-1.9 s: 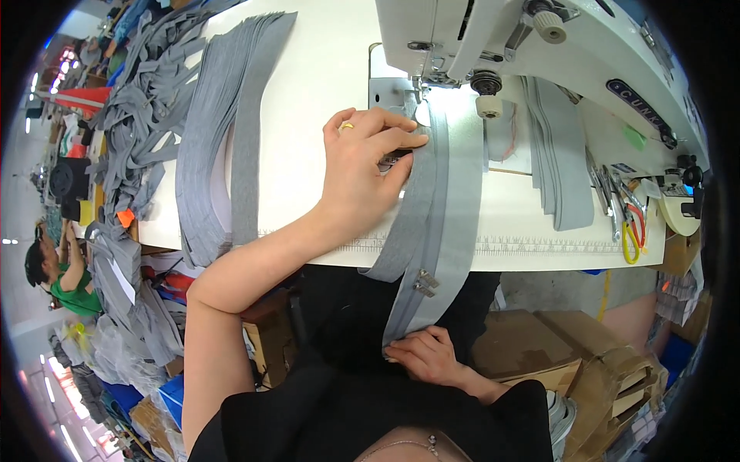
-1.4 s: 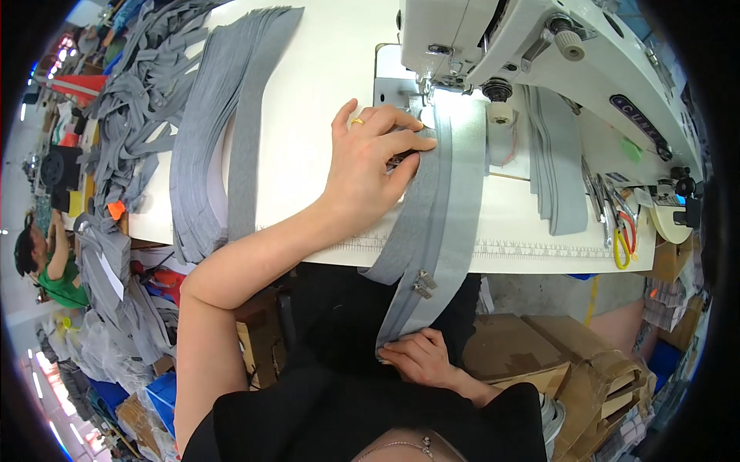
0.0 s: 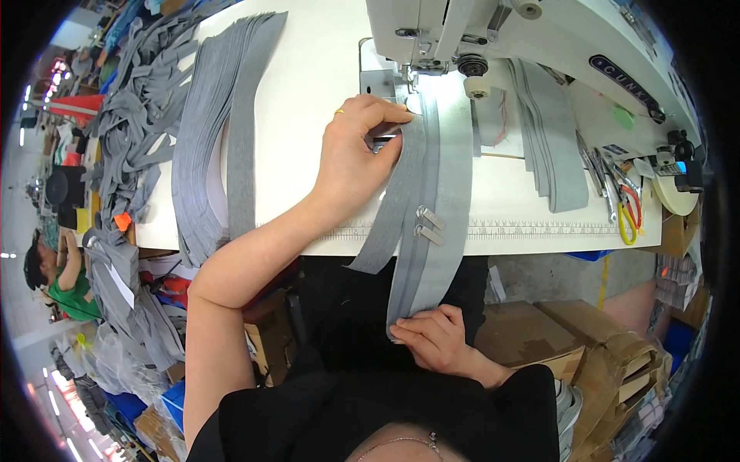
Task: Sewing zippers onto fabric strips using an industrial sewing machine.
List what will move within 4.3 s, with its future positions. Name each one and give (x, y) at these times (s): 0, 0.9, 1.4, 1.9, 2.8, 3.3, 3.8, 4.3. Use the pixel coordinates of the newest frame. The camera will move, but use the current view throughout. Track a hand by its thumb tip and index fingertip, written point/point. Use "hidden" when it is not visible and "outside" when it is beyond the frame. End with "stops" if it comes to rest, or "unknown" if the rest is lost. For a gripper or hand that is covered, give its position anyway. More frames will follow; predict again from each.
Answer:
grey zipper panel with fabric strips: (428, 196) (428, 181) (429, 180) (433, 177) (440, 180) stops
left hand: (393, 136)/(413, 117) (400, 139)/(413, 126) (402, 142)/(421, 128) (402, 141)/(419, 130) (399, 165)/(430, 156) (400, 167)/(430, 157) (408, 166)/(426, 157) (410, 159)/(428, 154)
right hand: (404, 337)/(396, 328) (408, 296)/(406, 284) (406, 291)/(406, 279) (410, 283)/(410, 270) (453, 146)/(459, 133) (450, 138)/(462, 127) (444, 102)/(464, 93) (458, 99)/(476, 71)

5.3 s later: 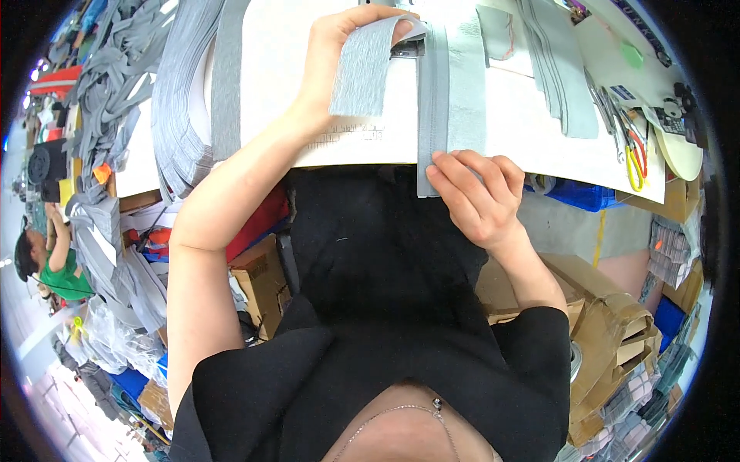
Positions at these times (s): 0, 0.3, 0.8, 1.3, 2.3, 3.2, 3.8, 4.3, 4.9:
grey zipper panel with fabric strips: (439, 87) (442, 94) (442, 93) (447, 78) (443, 54) (442, 32) (441, 20) (440, 8) (434, 2)
left hand: (408, 50)/(416, 36) (412, 63)/(433, 48) (389, 65)/(422, 49) (410, 45)/(411, 40) (402, 56)/(420, 38) (395, 53)/(413, 36) (409, 51)/(419, 34) (415, 49)/(407, 30) (427, 56)/outside
right hand: (444, 182)/(436, 170) (445, 186)/(438, 173) (445, 187)/(439, 177) (442, 193)/(437, 184) (437, 155)/(434, 134) (434, 97)/(431, 82) (440, 89)/(439, 74) (464, 57)/(457, 53) (468, 41)/(458, 39)

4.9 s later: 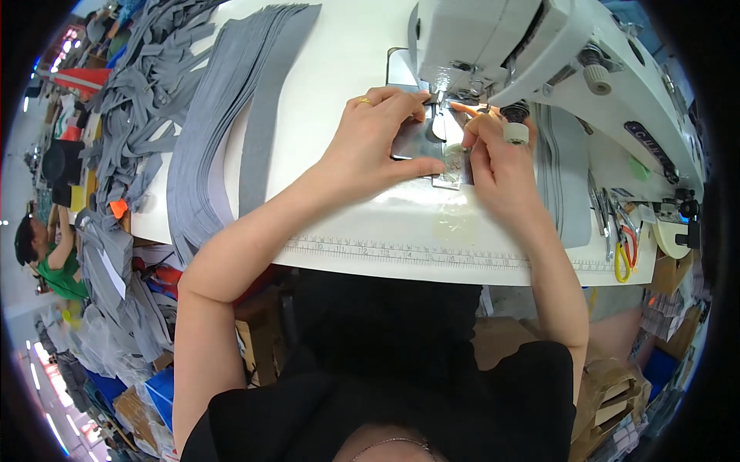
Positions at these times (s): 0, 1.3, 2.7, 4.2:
grey zipper panel with fabric strips: (456, 106) (365, 96) hidden hidden
wide light grey fabric strip: (571, 176) (571, 176) (567, 153) (454, 254)
left hand: (439, 169)/(424, 101) (331, 71)/(339, 63) (311, 28)/(309, 12) (474, 215)/(477, 208)
right hand: (481, 149)/(472, 146) (482, 162)/(481, 166) (570, 187)/(572, 181) (541, 131)/(543, 127)

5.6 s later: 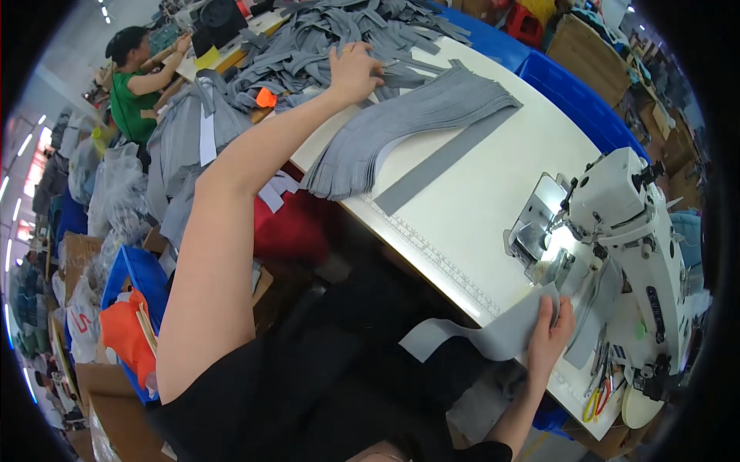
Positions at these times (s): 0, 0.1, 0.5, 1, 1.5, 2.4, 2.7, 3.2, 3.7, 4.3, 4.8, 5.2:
wide light grey fabric strip: (497, 337) (498, 336) (481, 321) (442, 287) (447, 337) (443, 360) (476, 377) (491, 357) (490, 369) (475, 374) (439, 395) (452, 366)
grey zipper with metal sliders: (391, 72) (387, 59) (440, 75) (497, 205) (515, 258) (402, 386) (470, 351) (580, 329) (623, 420) (494, 433) (463, 395) (472, 362)
left hand: (375, 72)/(378, 64) (382, 62)/(382, 52) (439, 36)/(439, 37) (557, 89)/(584, 105) (546, 211)/(559, 213) (504, 326)/(484, 340) (519, 312)/(519, 316) (537, 336)/(556, 317) (461, 326)/(450, 331) (445, 335)/(451, 330) (462, 303)/(474, 313) (482, 387)/(485, 375)
right hand: (547, 300)/(549, 303) (549, 301)/(549, 303) (515, 295)/(517, 292) (470, 283)/(471, 274) (472, 351)/(475, 348) (443, 389)/(446, 385) (512, 377)/(517, 377) (532, 354)/(535, 349) (593, 444)/(600, 427) outside (500, 442)/(500, 434) (532, 367)/(534, 364)

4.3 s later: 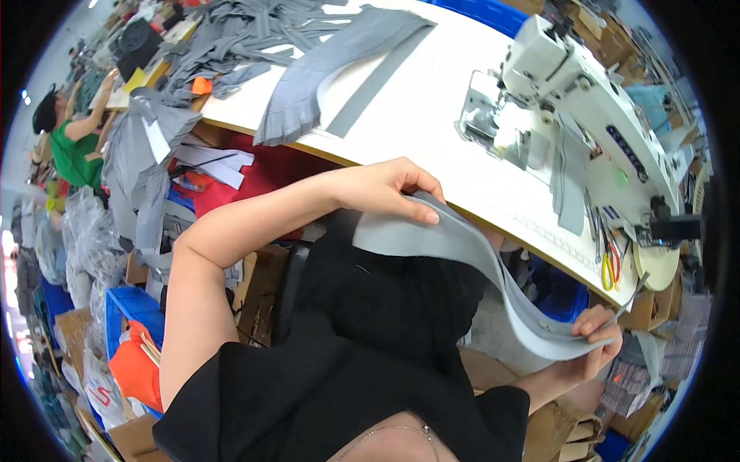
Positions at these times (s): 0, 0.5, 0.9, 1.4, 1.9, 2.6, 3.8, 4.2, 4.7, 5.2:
wide light grey fabric strip: (480, 254) (457, 297) (455, 259) (489, 225) (510, 213) (529, 203) (504, 204) (505, 206) (502, 214) (513, 153)
grey zipper with metal sliders: (526, 306) (479, 276) (471, 240) (496, 209) (473, 208) (496, 202) (484, 199) (484, 202) (481, 210) (504, 139)
narrow grey fabric strip: (377, 81) (377, 81) (377, 81) (377, 81) (377, 81) (377, 81) (377, 81) (377, 81) (377, 81) (442, 129)
left hand: (434, 225)/(439, 222) (434, 173)/(451, 183) (491, 249)/(488, 239) (500, 204)/(504, 185) (514, 178)/(511, 166) (523, 176)/(523, 165) (481, 156)/(478, 126) (481, 161)/(481, 130) (406, 96)/(406, 83) (433, 141)/(427, 144)
right hand: (593, 350)/(587, 340) (536, 320)/(532, 316) (531, 231)/(531, 229) (515, 205)/(513, 192) (531, 180)/(529, 181) (550, 166)/(551, 165) (503, 130)/(510, 132) (501, 133)/(504, 132) (504, 127)/(506, 129) (435, 157)/(452, 141)

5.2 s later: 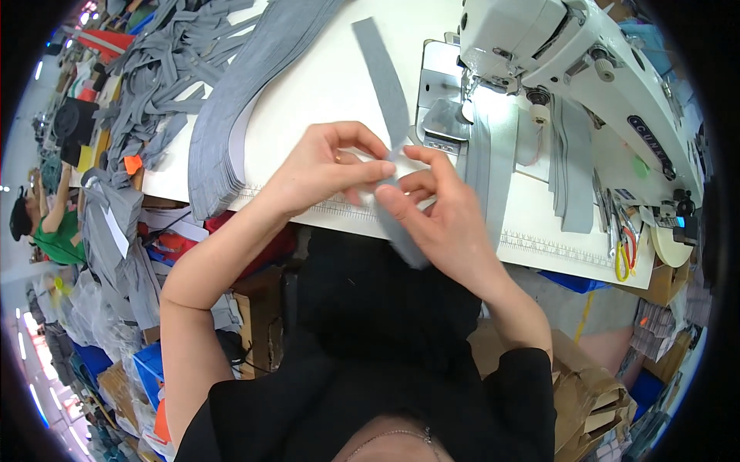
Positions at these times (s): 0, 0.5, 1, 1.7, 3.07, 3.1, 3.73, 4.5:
wide light grey fabric strip: (502, 173) (502, 173) (502, 173) (502, 173) (502, 173) (502, 173) (502, 173) (496, 227)
grey zipper with metal sliders: (479, 173) (479, 173) (479, 173) (479, 173) (479, 173) (479, 173) (479, 173) (486, 203)
narrow grey fabric strip: (395, 139) (391, 190) (449, 184) (455, 240) (438, 199) (438, 198) (447, 189) (446, 186)
left hand: (383, 166)/(378, 167) (377, 69)/(391, 86) (453, 127)/(444, 132) (482, 169)/(486, 168) (438, 141)/(455, 127) (438, 141)/(454, 126) (443, 156)/(458, 123) (452, 104)/(437, 101)
right hand: (385, 194)/(409, 157) (411, 292)/(406, 271) (453, 197)/(466, 179) (480, 180)/(484, 169) (455, 149)/(474, 146) (455, 148)/(474, 145) (471, 142)/(481, 138) (465, 161)/(467, 139)

